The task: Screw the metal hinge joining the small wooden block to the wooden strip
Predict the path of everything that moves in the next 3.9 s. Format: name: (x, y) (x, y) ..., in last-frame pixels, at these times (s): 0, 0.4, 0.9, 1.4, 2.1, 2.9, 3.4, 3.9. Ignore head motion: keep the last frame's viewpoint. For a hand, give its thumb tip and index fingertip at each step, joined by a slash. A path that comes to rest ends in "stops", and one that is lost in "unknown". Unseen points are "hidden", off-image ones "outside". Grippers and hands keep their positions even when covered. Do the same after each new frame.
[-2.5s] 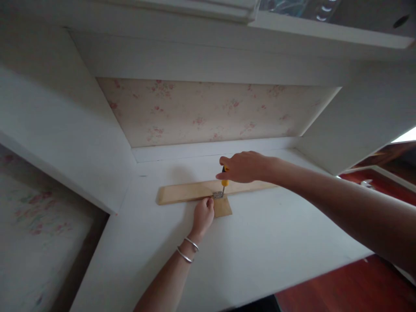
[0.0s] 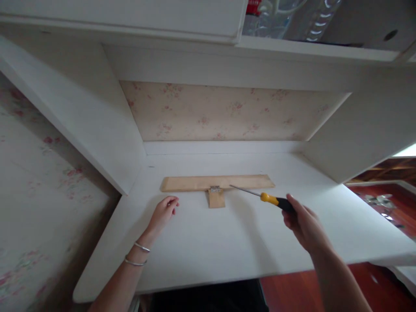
yellow and black screwdriver: (268, 198) (265, 217) (255, 218) (236, 213) (228, 207) (237, 194) (235, 172) (218, 164)
small metal screw: (151, 166) (151, 166) hidden hidden (199, 180) (206, 187) (209, 184) (209, 184)
left hand: (177, 200)/(179, 201) (154, 176)/(156, 174) (154, 167)/(154, 169) (169, 163)/(170, 166) (202, 177)/(203, 179) (201, 184)/(205, 186) (201, 191)/(204, 193) (202, 192)/(205, 196)
right hand: (287, 197)/(286, 207) (278, 232)/(272, 233) (266, 234)/(254, 225) (244, 219)/(236, 216) (233, 212)/(227, 212) (247, 198)/(245, 194) (239, 167)/(242, 167) (220, 161)/(218, 158)

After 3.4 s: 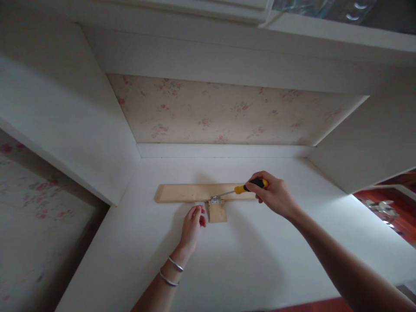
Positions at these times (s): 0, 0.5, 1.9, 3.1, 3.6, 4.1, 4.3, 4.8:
yellow and black screwdriver: (242, 188) (222, 179) (217, 180) stops
left hand: (201, 207)/(204, 208) (201, 207)/(205, 211) (200, 193)/(201, 187) stops
right hand: (248, 183)/(251, 182) (226, 177)/(222, 171) (215, 171)/(222, 167) (213, 177)/(218, 169) (213, 174)/(217, 168) (213, 175)/(216, 168) (213, 178)/(207, 166) (211, 175)/(212, 165)

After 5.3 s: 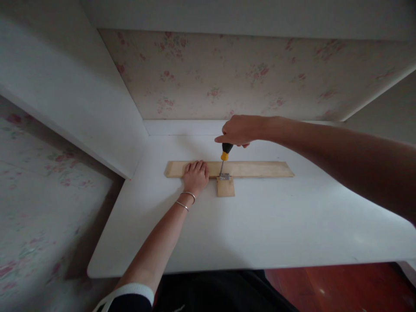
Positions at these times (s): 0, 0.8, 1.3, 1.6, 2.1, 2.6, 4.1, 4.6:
right hand: (220, 145)/(232, 145) (223, 148)/(227, 141) (225, 153)/(225, 145) (222, 151)/(222, 143) (227, 150)/(232, 144) (228, 150)/(231, 144) (228, 151)/(232, 147) (222, 151)/(240, 148)

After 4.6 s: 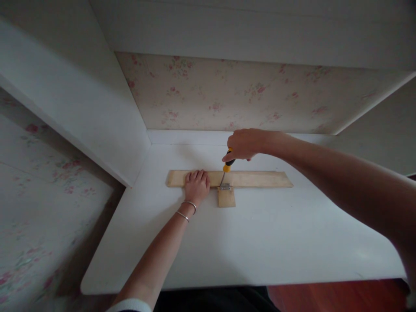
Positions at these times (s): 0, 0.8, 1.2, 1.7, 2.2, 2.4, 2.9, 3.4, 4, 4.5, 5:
yellow and black screwdriver: (227, 167) (229, 167) (232, 164) (238, 169) (239, 168) (238, 171) (236, 171) (239, 161) (284, 205) (330, 221) (325, 212)
long wooden strip: (229, 179) (229, 179) (229, 179) (229, 179) (229, 179) (229, 179) (229, 179) (229, 179) (232, 179) (246, 176) (282, 161)
small hinged wooden block: (226, 198) (226, 198) (226, 198) (226, 198) (226, 198) (226, 198) (226, 198) (226, 198) (227, 198) (242, 197) (282, 178)
left hand: (208, 178)/(209, 174) (210, 179)/(211, 175) (210, 178)/(211, 175) (210, 179)/(211, 175) (210, 179)/(211, 175) (210, 179)/(211, 175) (210, 179)/(211, 175) (210, 179)/(211, 175) (211, 192)/(211, 175) (225, 187)/(225, 172) (268, 171)/(261, 159)
right hand: (223, 161)/(240, 160) (233, 164)/(235, 157) (239, 159)/(235, 153) (247, 164)/(242, 160) (250, 165)/(244, 161) (249, 167)/(243, 165) (240, 171)/(244, 161) (244, 159)/(248, 152) (307, 211)/(299, 212) (347, 237)/(342, 238) (334, 225)/(337, 228)

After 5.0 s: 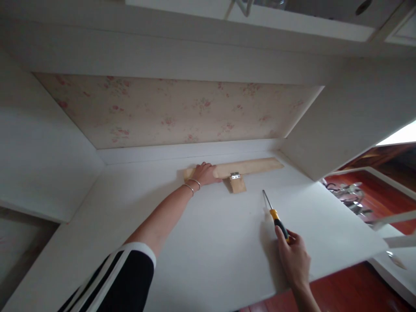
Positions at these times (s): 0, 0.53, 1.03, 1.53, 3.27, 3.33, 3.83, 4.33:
long wooden strip: (234, 169) (242, 166) stops
small hinged wooden block: (238, 185) (246, 179) (245, 180) (245, 180) (246, 175) (247, 178) (244, 179) (247, 172)
left hand: (222, 181)/(217, 169) (231, 177)/(225, 167) (180, 203)/(180, 203) (96, 283)/(88, 309) (105, 276)/(98, 298) stops
right hand: (278, 229)/(285, 231) (277, 226)/(286, 229) (277, 224)/(286, 227) (291, 230)/(298, 230) (241, 178)/(251, 172) (241, 182)/(251, 175) (240, 187)/(249, 180) (243, 172)/(251, 169)

